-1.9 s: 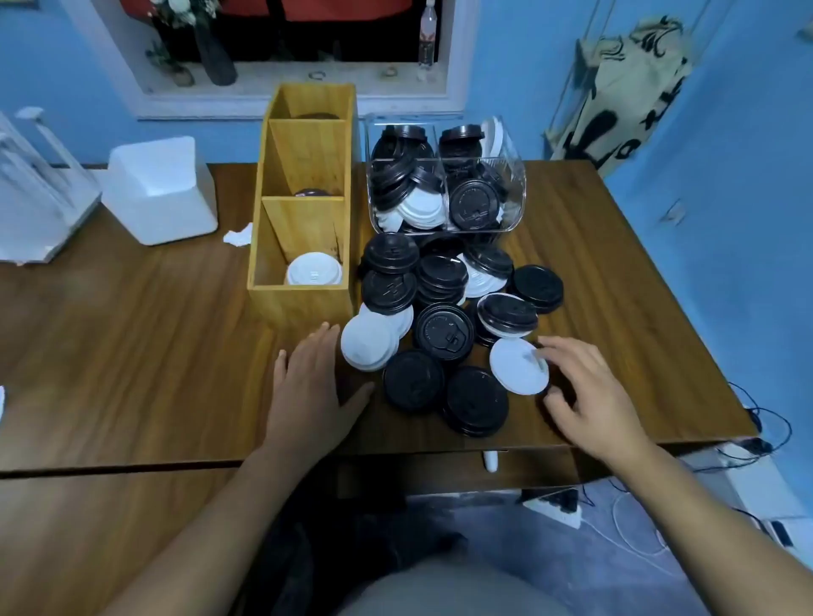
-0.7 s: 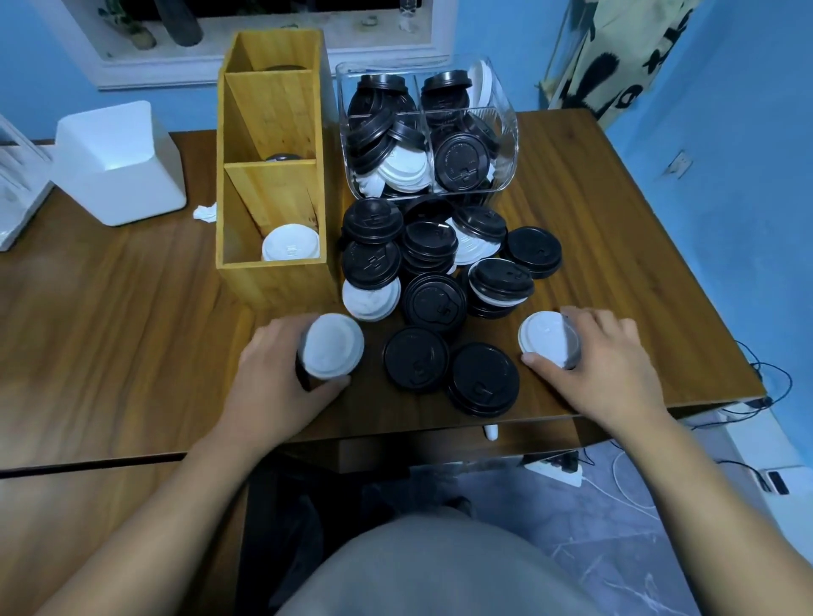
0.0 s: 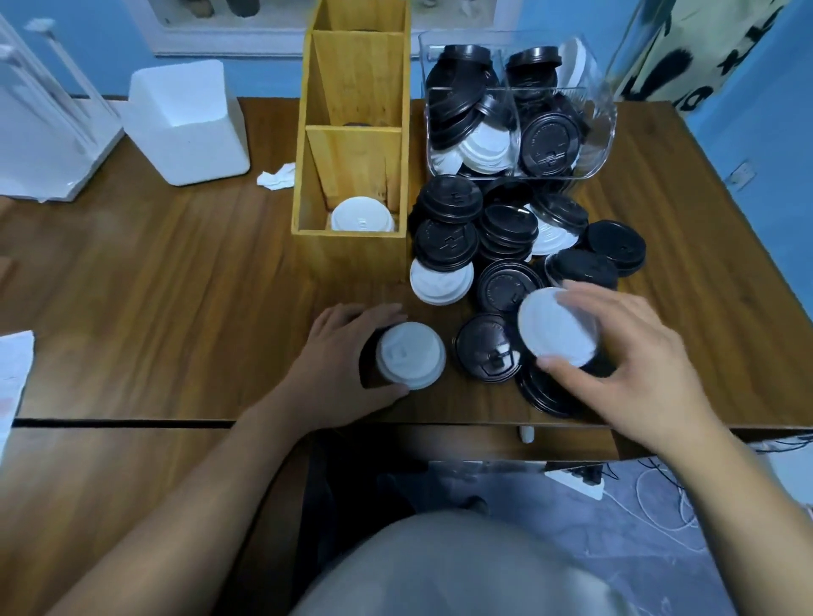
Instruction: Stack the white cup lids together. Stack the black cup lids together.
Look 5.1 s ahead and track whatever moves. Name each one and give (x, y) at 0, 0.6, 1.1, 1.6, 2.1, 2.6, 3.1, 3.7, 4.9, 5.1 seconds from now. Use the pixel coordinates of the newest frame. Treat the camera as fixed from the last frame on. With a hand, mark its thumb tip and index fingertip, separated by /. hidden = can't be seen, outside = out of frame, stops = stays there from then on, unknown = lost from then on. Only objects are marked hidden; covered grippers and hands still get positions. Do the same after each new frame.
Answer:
white cup lid: (410, 354) (401, 364) (403, 364) (372, 351) (362, 353) (363, 353) hidden hidden hidden hidden
white cup lid: (558, 326) (407, 353) (405, 354) (377, 340) (366, 344) (368, 345) hidden hidden hidden hidden
white cup lid: (441, 281) (441, 281) (441, 281) (432, 284) (415, 305) (427, 322) (374, 343) (369, 343) (378, 338) (371, 333)
black cup lid: (489, 347) (489, 347) (489, 347) (489, 347) (489, 347) (489, 347) hidden hidden (453, 356) (455, 357)
left hand: (408, 388)/(403, 311) (409, 388)/(393, 306) (413, 395)/(398, 321) (386, 373)/(366, 314) (374, 376)/(357, 313) (376, 378)/(359, 314) (385, 383)/(360, 306) (384, 380)/(359, 305) (384, 374)/(370, 305) (381, 370)/(363, 297)
right hand: (543, 364)/(558, 301) (402, 392)/(394, 341) (393, 381)/(404, 347) (458, 301)/(461, 288) (432, 337)/(395, 291) (414, 350)/(408, 291) (360, 366)/(352, 312) (351, 373)/(356, 317) (441, 370)/(468, 315) (539, 404)/(535, 338)

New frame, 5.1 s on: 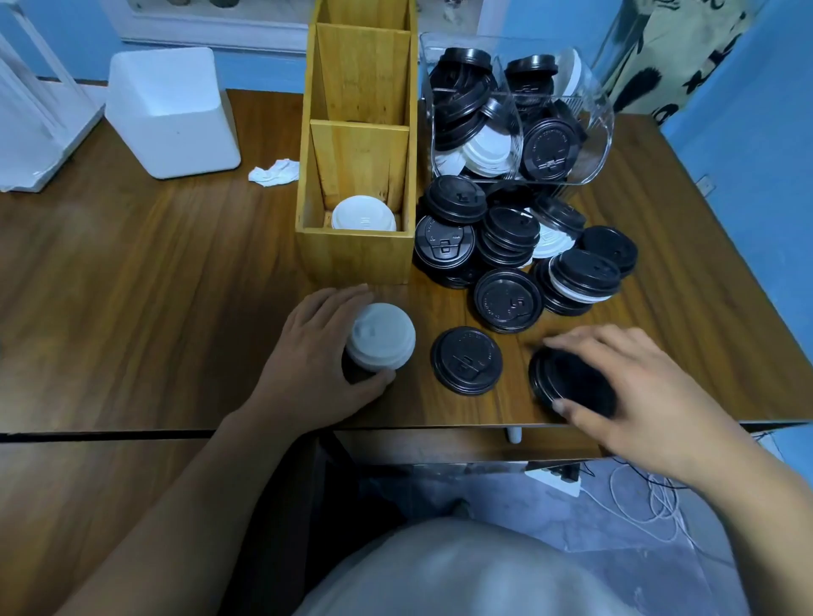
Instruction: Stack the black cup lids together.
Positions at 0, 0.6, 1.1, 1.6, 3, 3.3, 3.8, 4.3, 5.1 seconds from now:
white cup lid: (380, 335) (342, 315) stops
black cup lid: (466, 359) (461, 358) (440, 352) (441, 352) hidden hidden hidden hidden hidden
large black cup lid: (570, 380) (569, 380) (554, 393) stops
black cup lid: (507, 300) (507, 300) (512, 298) (527, 296) (447, 350) stops
black cup lid: hidden hidden hidden (492, 300) (492, 300) (492, 300) (482, 297) (496, 311) (496, 321)
left hand: (391, 373)/(371, 298) (467, 391)/(448, 327) (451, 385)/(429, 321) (451, 384)/(431, 321) (452, 391)/(429, 300) (450, 398)/(428, 298) (451, 391)/(430, 316) stops
right hand: (553, 406)/(546, 339) (544, 411)/(553, 352) (507, 317)/(513, 321) (553, 290)/(549, 300) (434, 371)/(444, 308) (428, 376)/(426, 319) (459, 338)/(455, 308) (528, 292)/(517, 293) (516, 347)/(480, 290)

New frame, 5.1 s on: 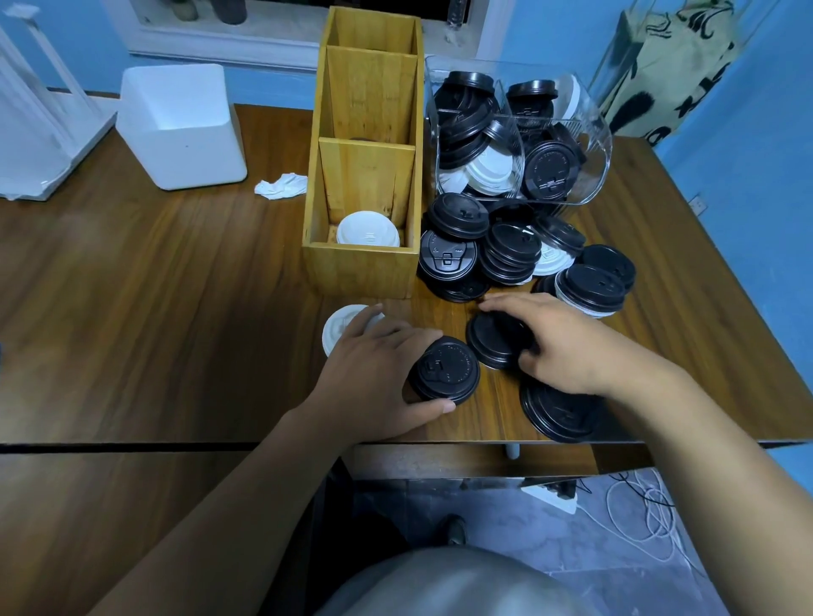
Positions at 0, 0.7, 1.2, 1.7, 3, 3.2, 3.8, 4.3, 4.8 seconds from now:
large black cup lid: (561, 405) (561, 405) (561, 405) (561, 405) (561, 405) (561, 405) (529, 356) (535, 360) (555, 366)
black cup lid: (499, 338) (499, 343) (457, 355) (444, 368) (457, 342) (445, 350) (450, 341) (490, 328) (524, 326)
black cup lid: (592, 286) (592, 286) (592, 286) (592, 286) (592, 286) (592, 286) (592, 286) (592, 286) (618, 284)
left hand: (453, 402)/(434, 336) (454, 404)/(435, 335) (451, 410)/(427, 304) (451, 414)/(430, 319) (448, 390)/(419, 304) (448, 391)/(417, 306) (450, 380)/(420, 314) (463, 368)/(432, 306) (482, 366)/(450, 307)
right hand: (517, 363)/(481, 306) (494, 375)/(486, 293) (462, 394)/(438, 318) (448, 396)/(424, 324) (461, 381)/(440, 306) (445, 379)/(426, 316) (497, 373)/(497, 323) (537, 366)/(539, 338) (593, 301)/(624, 255)

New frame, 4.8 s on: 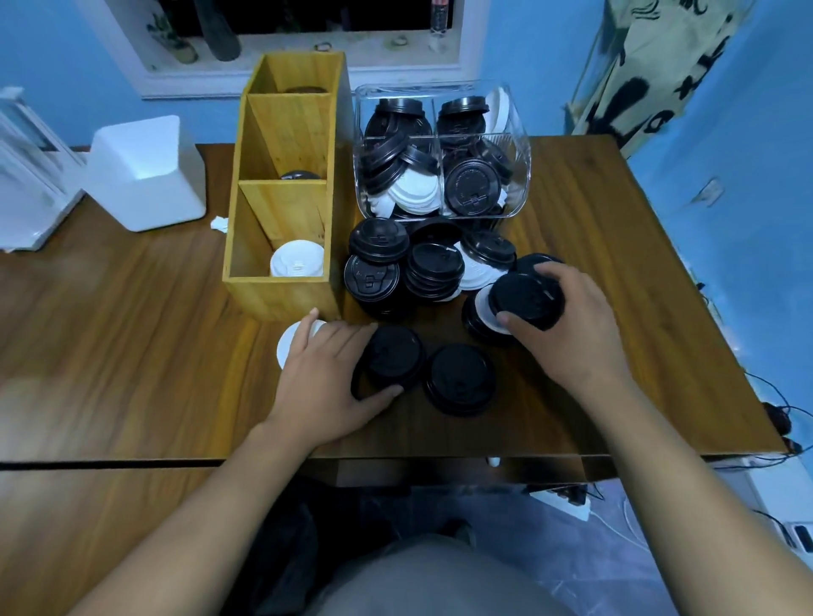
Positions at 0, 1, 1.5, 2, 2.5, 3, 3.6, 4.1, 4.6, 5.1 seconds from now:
black cup lid: (393, 352) (409, 356) hidden hidden hidden hidden hidden hidden hidden hidden
black cup lid: (526, 298) (558, 394) (414, 350) (404, 354) (412, 350) (417, 346) stops
black cup lid: (540, 264) (540, 264) (540, 264) (540, 264) (540, 277) (567, 303) stops
black cup lid: (489, 248) (489, 248) (489, 248) (489, 248) (489, 248) (489, 248) (515, 237) (557, 254) (567, 380) (565, 383)
left hand: (397, 384)/(371, 328) (413, 388)/(386, 327) (414, 392)/(380, 321) (409, 390)/(382, 326) (416, 385)/(385, 326) (425, 379)/(395, 321) stops
right hand: (499, 317)/(533, 269) (549, 422)/(545, 359) (391, 373)/(403, 312) (386, 374)/(391, 321) (553, 297)/(534, 258) (572, 318)/(553, 278) (497, 252)/(516, 223) (541, 265)/(568, 233) (584, 423)/(579, 344) (548, 410)/(574, 342)

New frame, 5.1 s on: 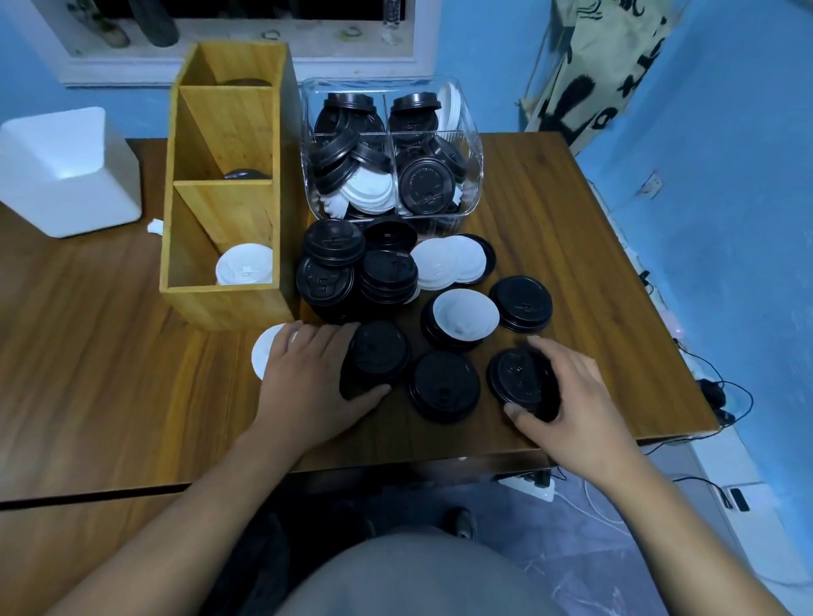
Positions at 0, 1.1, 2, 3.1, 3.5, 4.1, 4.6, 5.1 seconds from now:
white cup lid: (272, 349) (272, 349) (272, 349) (272, 349) (272, 349) (272, 349) (272, 349) (202, 360)
black cup lid: (522, 380) (376, 347) (377, 345) (377, 356) (380, 365) hidden hidden hidden
black cup lid: (389, 269) (389, 269) (388, 261) (519, 390) (506, 377) (380, 360) stops
left hand: (383, 382)/(349, 328) (385, 382)/(348, 322) (386, 375)/(349, 324) (386, 389)/(348, 339) (390, 401)/(352, 348) (390, 399)/(354, 349) (388, 399)/(352, 348) (316, 407)/(279, 345)
right hand: (508, 406)/(529, 338) (362, 373)/(361, 319) (369, 284)/(388, 239) (496, 413)/(518, 351) (491, 415)/(498, 343) (373, 389)/(368, 327) (368, 391)/(357, 331) (364, 390)/(356, 332)

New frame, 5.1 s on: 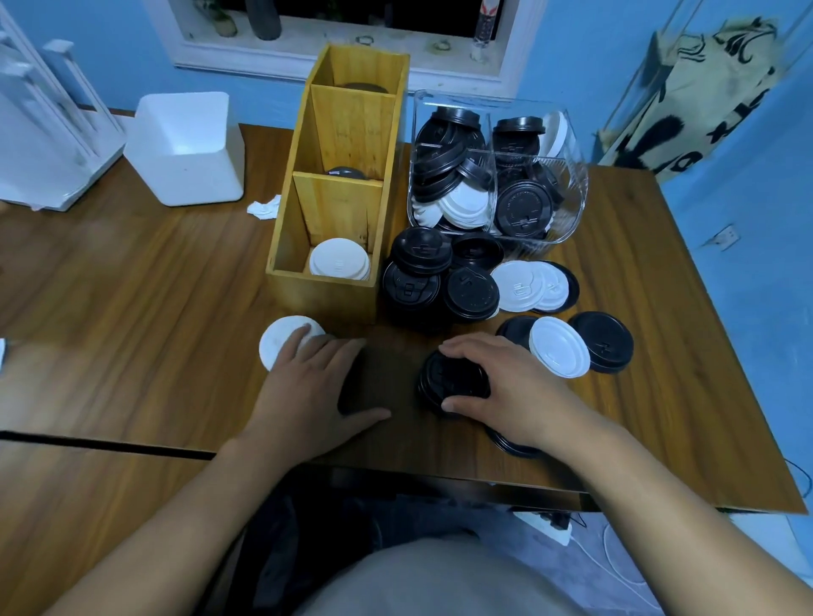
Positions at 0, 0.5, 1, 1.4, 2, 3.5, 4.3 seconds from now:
large black cup lid: (514, 437) (514, 437) (514, 437) (514, 437) (514, 437) (514, 437) (457, 422)
black cup lid: (455, 378) (451, 377) (444, 365) (443, 368) hidden hidden hidden
black cup lid: (470, 292) (470, 292) (473, 288) (482, 305) (448, 365) (443, 361) (407, 356)
black cup lid: (422, 250) (422, 250) (422, 250) (422, 250) (422, 250) (459, 270) (460, 413)
left hand: (389, 409)/(359, 341) (456, 422)/(432, 342) (458, 404)/(427, 338) (459, 406)/(427, 337) (458, 410)/(427, 335) (457, 393)/(422, 330) (416, 396)/(388, 330)
right hand: (441, 401)/(438, 342) (442, 399)/(433, 344) (465, 303)/(485, 263) (472, 331)/(481, 272) (442, 396)/(430, 326) (435, 293)/(461, 246) (435, 449)/(460, 386)

